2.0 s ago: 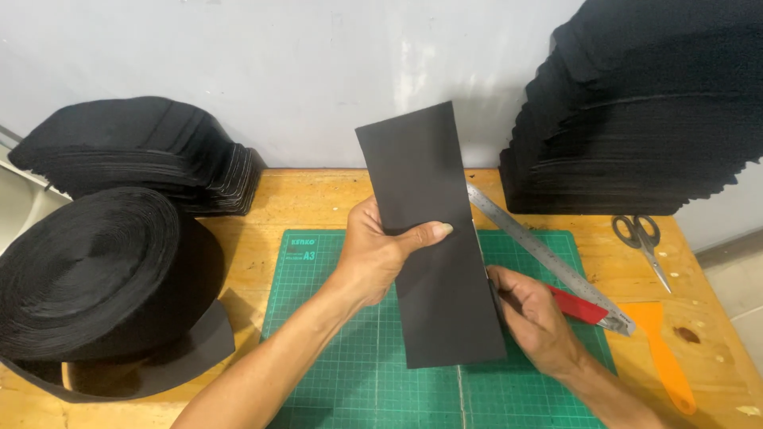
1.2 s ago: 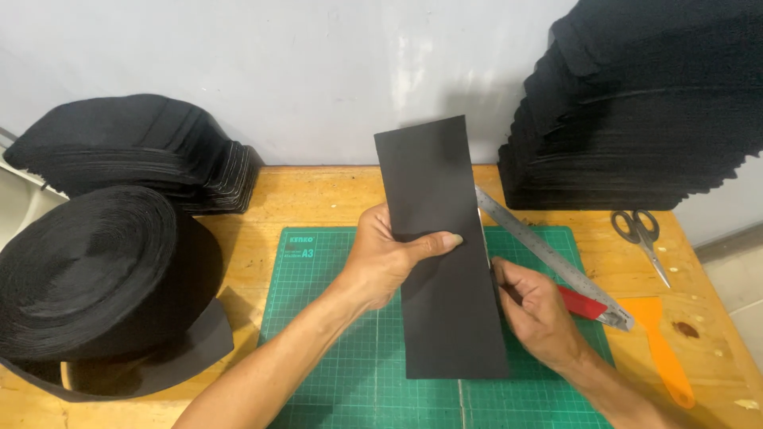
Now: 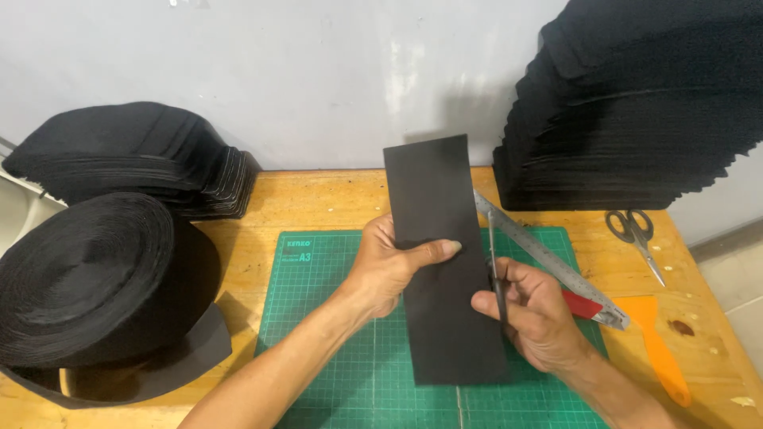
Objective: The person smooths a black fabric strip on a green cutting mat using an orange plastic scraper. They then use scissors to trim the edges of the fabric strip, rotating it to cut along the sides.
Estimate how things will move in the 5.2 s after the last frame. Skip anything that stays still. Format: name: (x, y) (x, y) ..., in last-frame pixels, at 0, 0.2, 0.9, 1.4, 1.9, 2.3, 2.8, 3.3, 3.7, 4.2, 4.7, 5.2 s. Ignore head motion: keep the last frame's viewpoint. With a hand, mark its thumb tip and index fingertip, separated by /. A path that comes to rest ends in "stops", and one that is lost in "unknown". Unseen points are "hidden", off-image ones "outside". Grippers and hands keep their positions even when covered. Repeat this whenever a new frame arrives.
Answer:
black fabric strip: (445, 262) (436, 283) (423, 264) (434, 282) (437, 273) (445, 287) (447, 292) (449, 296) (435, 303) (441, 302) (441, 304) (444, 311)
black-handled scissors: (495, 269) (484, 285) (486, 277) (484, 290) (484, 279) (489, 278) (489, 279) (501, 269) (493, 269) (483, 283) (483, 281) (485, 277)
left hand: (456, 246)/(445, 226) (439, 229)/(426, 214) (437, 228)/(423, 215) (439, 228)/(428, 214) (447, 236)/(432, 226) (456, 246)/(447, 230) (456, 247)/(449, 236) (456, 247)/(445, 238) (443, 229)/(434, 227) (446, 228)/(437, 224) (450, 233)/(440, 232) (455, 243)/(445, 240)
right hand: (475, 300)/(476, 279) (468, 322)/(466, 297) (475, 292)/(462, 290) (473, 298)/(459, 307) (472, 291)/(455, 295) (475, 286)/(466, 297) (479, 287)/(459, 287) (484, 289)/(486, 300) (487, 294)/(477, 298) (477, 295)/(477, 308) (473, 292)/(474, 308) (477, 281)/(468, 302)

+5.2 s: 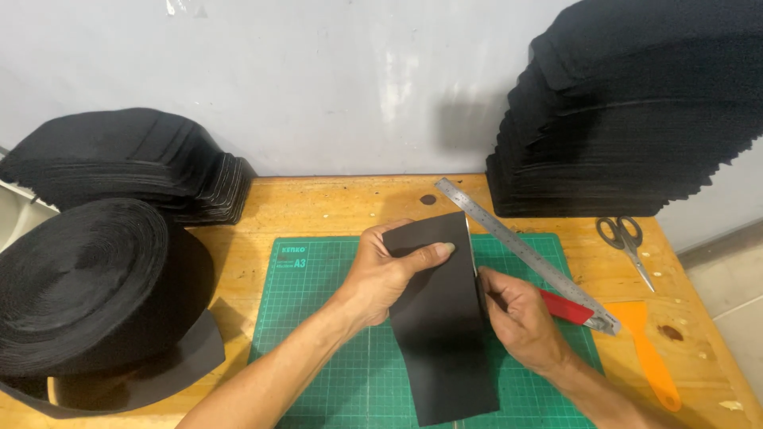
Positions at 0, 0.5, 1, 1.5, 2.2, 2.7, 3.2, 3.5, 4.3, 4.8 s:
black fabric strip: (439, 316) (443, 324) (422, 277) (426, 273) (407, 241) (390, 235) (390, 235) (391, 234) (391, 231) (395, 237)
black-handled scissors: (479, 281) (482, 283) (478, 281) (482, 267) (490, 276) (469, 289) stops
left hand: (449, 248)/(439, 245) (456, 257)/(447, 249) (392, 204)/(379, 196) (462, 305)/(462, 236) (430, 259)/(414, 227) (425, 241)/(419, 215) (428, 242)/(420, 217) (429, 242)/(423, 213) (428, 241)/(423, 208) (432, 248)/(431, 221)
right hand: (471, 285)/(463, 306) (474, 287)/(453, 287) (461, 308)/(462, 282) (475, 291)/(501, 264) (479, 297)/(471, 288) (466, 314)/(465, 323) (467, 316)/(475, 333) (470, 310)/(463, 323) (466, 309)/(464, 323) (465, 311)/(469, 323)

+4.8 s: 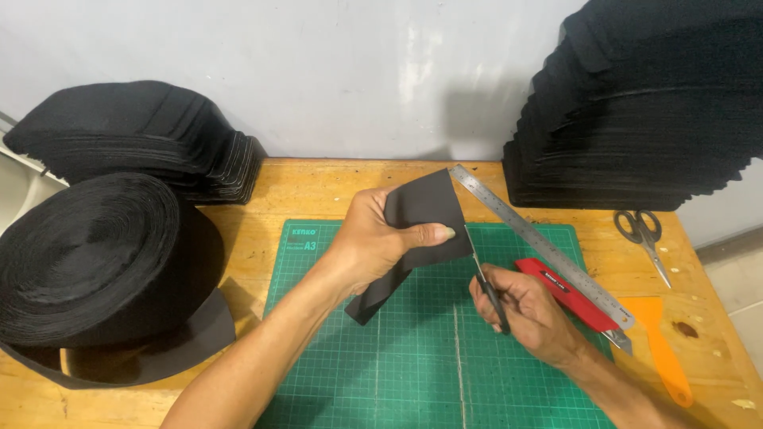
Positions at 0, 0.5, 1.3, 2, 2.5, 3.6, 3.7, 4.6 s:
black fabric strip: (410, 222) (411, 222) (419, 255) (421, 260) (423, 266) (427, 270) (425, 267) (432, 276)
black-handled scissors: (483, 276) (486, 276) (490, 273) (492, 272) stops
left hand: (449, 234)/(448, 207) (451, 235)/(447, 210) (458, 235)/(452, 228) (459, 235)/(454, 231) (462, 240)/(458, 234) (465, 243)/(461, 243) (461, 240)/(456, 233) (470, 250)/(464, 251)
right hand: (478, 300)/(482, 312) (483, 303)/(479, 310) (485, 299)/(490, 311) (486, 301)/(484, 304) (488, 286)/(488, 302) (488, 291)/(468, 286) (490, 290)/(480, 296) (492, 283)/(494, 300)

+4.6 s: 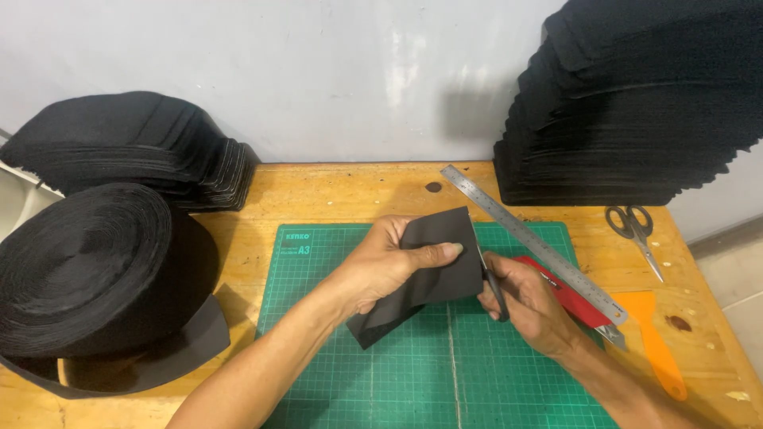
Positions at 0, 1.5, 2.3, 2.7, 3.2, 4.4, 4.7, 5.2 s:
black fabric strip: (422, 276) (414, 265) (415, 266) (428, 281) (444, 273) (411, 201) stops
black-handled scissors: (488, 269) (481, 267) (498, 251) (540, 225) (496, 252) (476, 270) stops
left hand: (459, 250)/(453, 251) (449, 246)/(449, 233) (452, 250)/(444, 235) (456, 290)/(453, 265) (450, 238)/(391, 185) (432, 233)/(420, 175) stops
right hand: (482, 282)/(486, 299) (478, 285)/(476, 303) (486, 277)/(480, 281) (510, 242)/(524, 242) (483, 269)/(490, 264) (474, 300)/(479, 311) (475, 290)/(473, 308) (476, 295)/(482, 312)

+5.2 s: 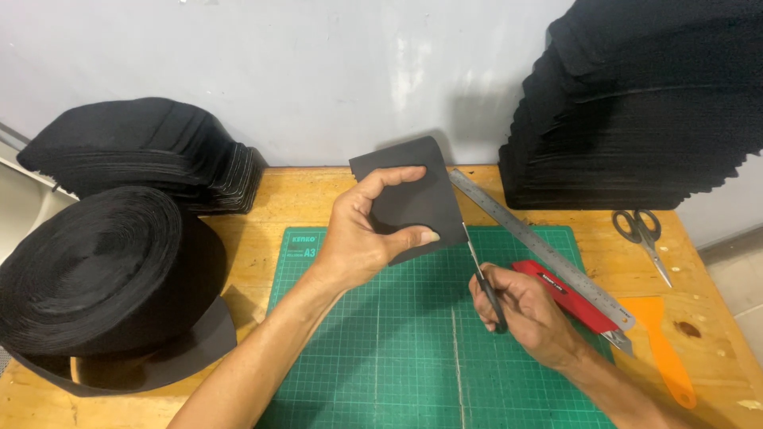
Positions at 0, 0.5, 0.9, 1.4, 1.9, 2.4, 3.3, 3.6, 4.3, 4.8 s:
black fabric strip: (411, 200) (415, 203) (422, 209) (429, 216) (431, 221) (432, 220) (433, 219) (440, 231) stops
black-handled scissors: (479, 273) (486, 274) (488, 269) (486, 268) (490, 272) (496, 267) (493, 266) (497, 273) stops
left hand: (436, 234)/(422, 175) (437, 232)/(423, 176) (441, 236)/(431, 185) (447, 241)/(438, 193) (449, 244)/(442, 198) (443, 233)/(438, 202) (441, 228)/(437, 200) (454, 243)/(452, 209) (452, 236)/(449, 205) (455, 242)/(449, 204)
right hand: (480, 297)/(486, 314) (485, 303)/(483, 307) (487, 292)/(484, 307) (484, 290)/(485, 309) (484, 291)/(489, 305) (489, 284)/(492, 299) (488, 286)/(495, 305) (490, 293)/(484, 297) (485, 293)/(489, 303) (490, 292)/(503, 306)

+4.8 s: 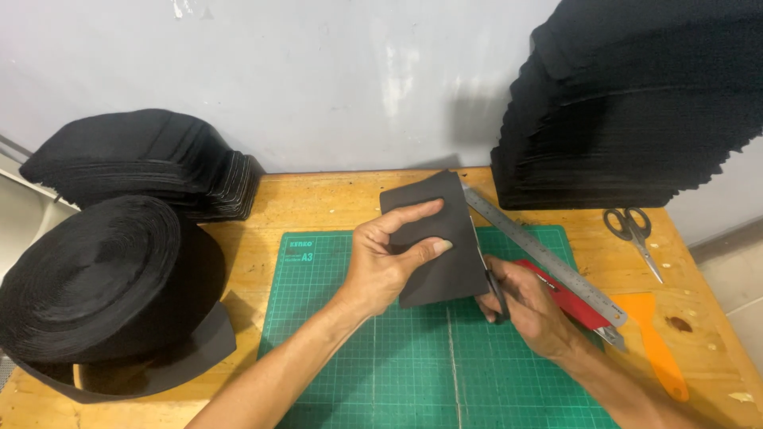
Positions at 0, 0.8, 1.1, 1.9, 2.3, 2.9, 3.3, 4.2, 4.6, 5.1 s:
black fabric strip: (433, 232) (438, 239) (438, 242) (438, 240) (435, 239) (438, 241) (435, 242) (438, 240) (430, 232) (392, 192)
black-handled scissors: (488, 272) (487, 268) (489, 271) (487, 273) (488, 272) (491, 267) (486, 267) (493, 266) (494, 265) (497, 288)
left hand: (446, 243)/(439, 206) (449, 245)/(448, 218) (450, 246)/(446, 217) (449, 245)/(442, 218) (440, 235)/(436, 212) (449, 246)/(441, 211) (450, 250)/(445, 216) (454, 254)/(445, 217) (444, 244)/(436, 212) (411, 208)/(394, 175)
right hand: (481, 291)/(495, 304) (484, 277)/(485, 300) (502, 292)/(479, 298) (479, 283)/(475, 301) (483, 291)/(486, 302) (486, 279)/(493, 301) (485, 277)/(494, 302) (490, 278)/(487, 294) (490, 273)/(498, 295) (500, 280)/(487, 284)

